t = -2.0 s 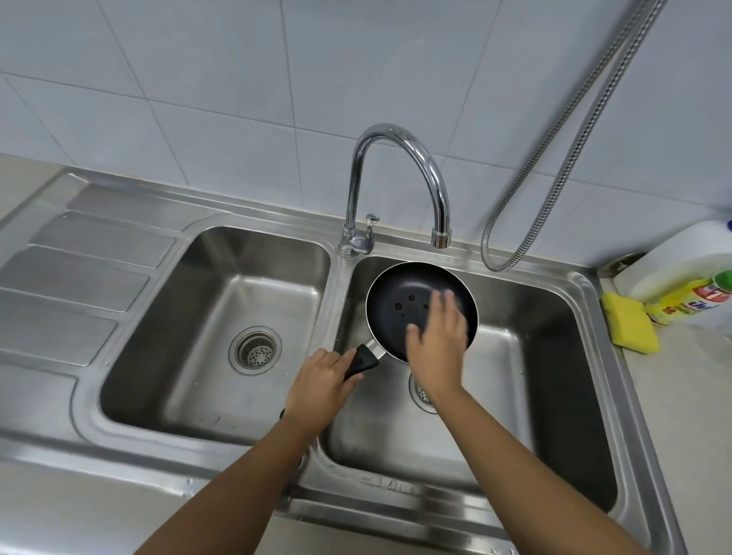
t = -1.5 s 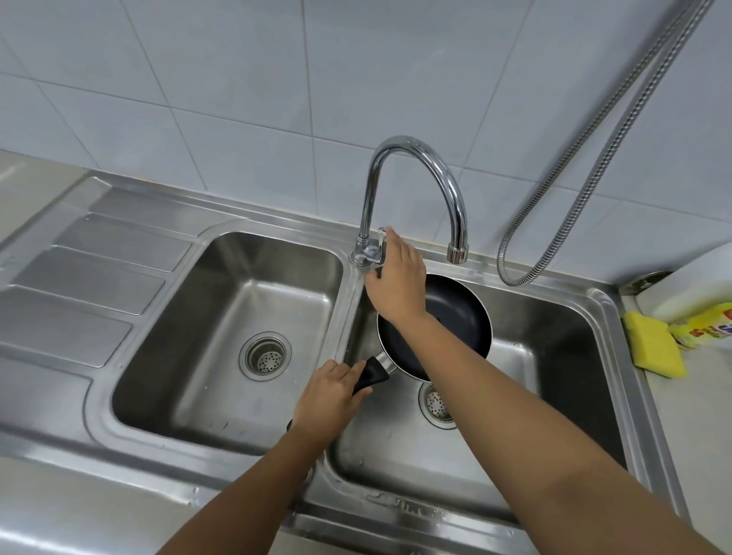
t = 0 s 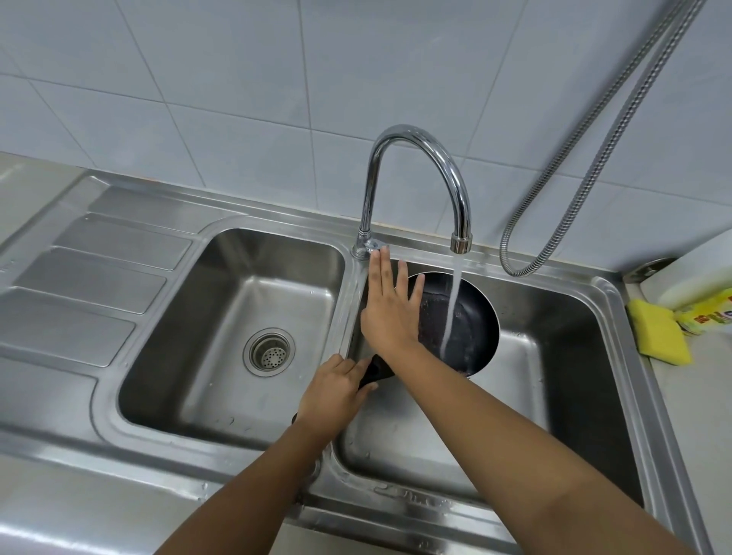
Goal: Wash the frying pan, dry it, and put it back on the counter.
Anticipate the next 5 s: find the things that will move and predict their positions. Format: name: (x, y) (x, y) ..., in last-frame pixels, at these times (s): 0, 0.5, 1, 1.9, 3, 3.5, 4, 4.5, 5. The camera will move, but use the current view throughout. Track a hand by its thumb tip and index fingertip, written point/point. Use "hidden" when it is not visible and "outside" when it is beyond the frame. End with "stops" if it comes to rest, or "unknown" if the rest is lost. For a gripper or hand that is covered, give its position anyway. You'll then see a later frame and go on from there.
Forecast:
small black frying pan: (444, 325) (453, 327) (484, 343) (525, 339) (417, 364) (414, 361) (424, 376) stops
yellow sponge: (659, 332) (659, 332) (659, 332) (632, 322) (405, 374) (435, 336) (428, 347) (430, 353) (408, 363)
chrome faucet lever: (374, 245) (386, 225) stops
left hand: (372, 389)/(366, 359) (378, 394)/(373, 368) (424, 391)/(418, 362) (470, 398)/(455, 377) (332, 412)/(334, 374) (339, 405)/(340, 363) (350, 410)/(351, 373) stops
right hand: (373, 303)/(380, 250) (391, 274)/(399, 218) (502, 336)/(524, 297) (616, 331)/(638, 314) (401, 396)/(397, 363) (435, 361)/(431, 337) (419, 368)/(426, 339) (420, 370)/(427, 343) (411, 380)/(406, 351)

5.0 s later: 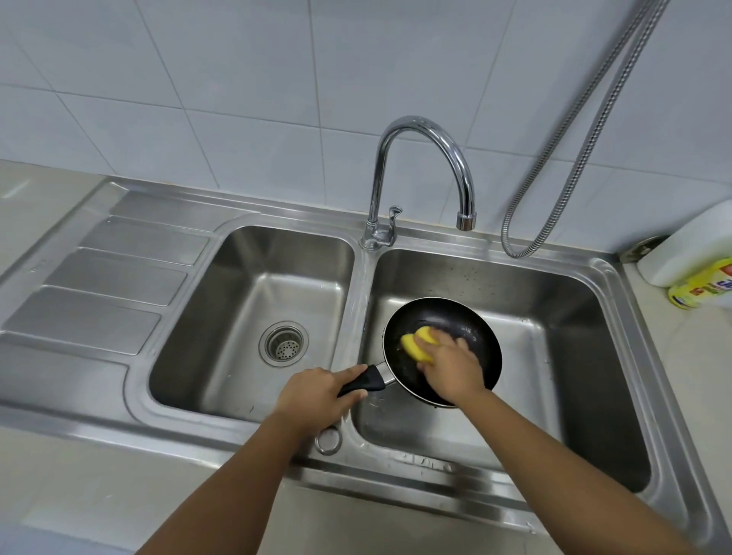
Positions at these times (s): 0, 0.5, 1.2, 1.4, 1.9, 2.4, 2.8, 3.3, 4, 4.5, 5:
yellow sponge: (419, 344) (419, 361) (404, 324) (404, 372) (397, 363) (433, 314) (444, 310) (421, 381) (422, 345) (412, 343) (413, 348)
right hand: (423, 360)/(416, 333) (425, 377)/(417, 351) (401, 334)/(401, 329) (402, 367)/(402, 389) (393, 362)/(409, 384) (462, 345)/(445, 336) (469, 341)/(452, 330) (414, 375)/(425, 381) (423, 362)/(424, 333) (413, 359)/(412, 333) (417, 361)/(413, 343)

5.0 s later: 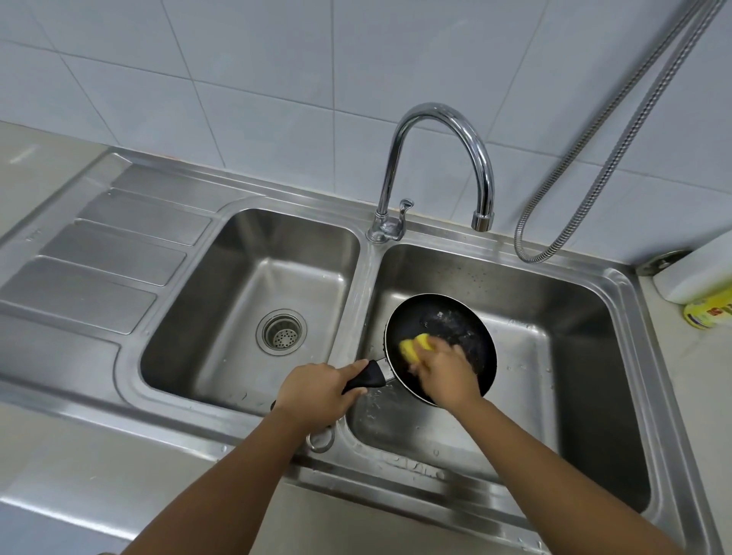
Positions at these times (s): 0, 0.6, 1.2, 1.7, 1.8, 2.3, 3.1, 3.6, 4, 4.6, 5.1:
small black frying pan: (440, 349) (440, 346) (440, 343) (438, 343) (441, 346) (440, 352) (446, 361) (438, 333) (435, 328) (437, 334) (438, 335)
yellow sponge: (414, 348) (412, 339) (394, 346) (403, 359) (438, 393) (476, 376) (445, 315) (411, 361) (417, 323) (413, 333) (424, 333)
right hand: (417, 362)/(414, 342) (414, 353)/(411, 333) (389, 348)/(385, 346) (392, 361)/(388, 354) (427, 396)/(417, 388) (475, 379)/(486, 384) (466, 339)/(454, 333) (403, 367)/(399, 355) (410, 340)/(415, 316) (419, 348)/(411, 327) (427, 347)/(422, 327)

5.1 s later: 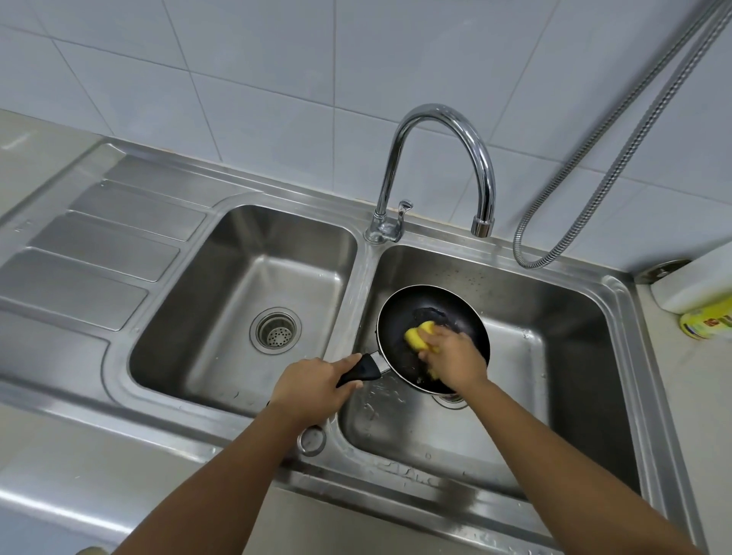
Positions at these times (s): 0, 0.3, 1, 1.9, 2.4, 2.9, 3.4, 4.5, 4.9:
small black frying pan: (433, 340) (434, 339) (431, 333) (434, 342) (435, 345) (433, 335) (434, 344) (461, 334) (532, 345)
yellow sponge: (420, 336) (425, 323) (392, 346) (456, 318) (468, 326) (451, 372) (430, 386) (436, 370) (537, 393)
left hand: (359, 373)/(361, 341) (361, 374)/(361, 341) (360, 372)/(359, 340) (360, 375)/(363, 341) (361, 376)/(364, 342) (362, 374)/(361, 339) (362, 376)/(364, 342) (385, 380)/(382, 344) (459, 400)/(449, 361)
right hand: (422, 351)/(417, 330) (419, 339)/(421, 317) (386, 351)/(383, 345) (469, 330)/(462, 321) (485, 345)/(477, 337) (452, 390)/(445, 374) (434, 381)/(431, 381) (444, 364)/(431, 364) (544, 407)/(524, 386)

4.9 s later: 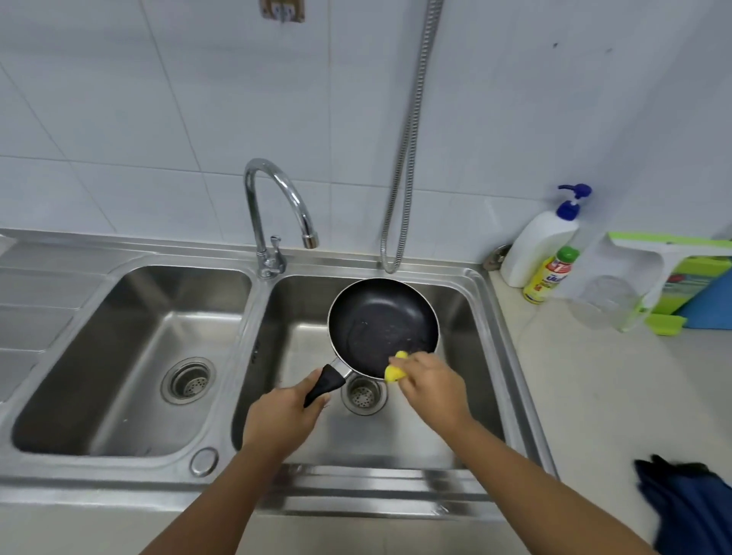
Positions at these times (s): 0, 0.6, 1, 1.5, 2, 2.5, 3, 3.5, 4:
small black frying pan: (383, 328) (402, 319) (416, 317) (408, 339) (387, 319) (355, 306) (327, 328) (294, 319) (303, 322)
yellow sponge: (397, 367) (504, 280) (502, 288) (508, 302) stops
chrome faucet lever: (276, 244) (276, 244) (276, 244) (276, 244) (276, 244) (276, 244) (276, 244) (276, 244) (266, 263)
left hand: (329, 387)/(321, 357) (356, 381)/(348, 355) (367, 372)/(359, 346) (344, 390)/(327, 384) (300, 369)/(288, 369) (261, 364)/(250, 360) (248, 362)/(239, 362) (225, 352)/(218, 357) (224, 355)/(215, 363)
right hand: (403, 377)/(391, 366) (501, 287)/(509, 285) (497, 298)/(503, 292) (454, 323)/(439, 325) (443, 320)/(439, 293) (394, 319)/(409, 277) (363, 323)/(358, 310) (275, 274)/(295, 241) (253, 308)/(265, 272)

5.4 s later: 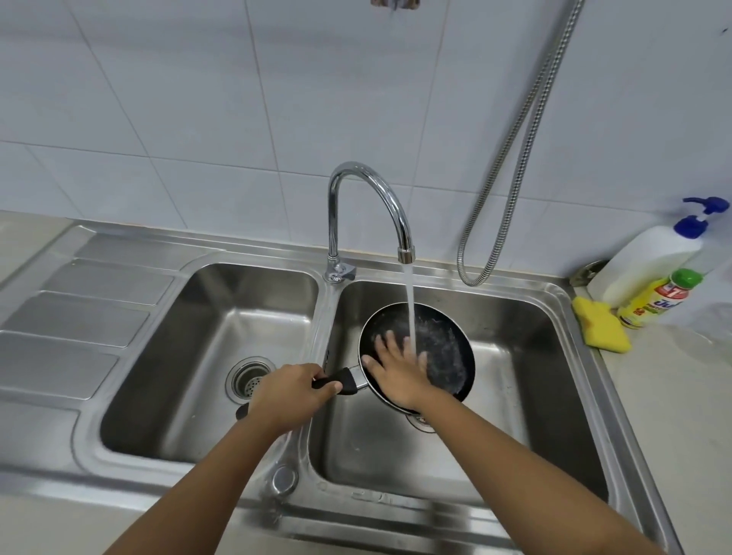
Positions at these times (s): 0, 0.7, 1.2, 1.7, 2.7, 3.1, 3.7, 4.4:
small black frying pan: (417, 357) (396, 356) (381, 357) (378, 355) (392, 366) (439, 363) (529, 345) (593, 370)
chrome faucet lever: (345, 272) (345, 272) (345, 272) (333, 263) (352, 250) stops
left hand: (338, 377)/(323, 385) (323, 377)/(309, 385) (310, 384)/(296, 394) (308, 381)/(295, 391) (312, 382)/(297, 393) (350, 369)/(333, 371) (420, 377)/(401, 368) (487, 395)/(464, 399)
right hand: (367, 357)/(381, 334) (372, 399)/(373, 403) (370, 411)/(379, 395) (336, 303)/(336, 260) (436, 343)/(451, 329) (485, 380)/(481, 361) (566, 375)/(586, 325) (648, 395)/(658, 344)

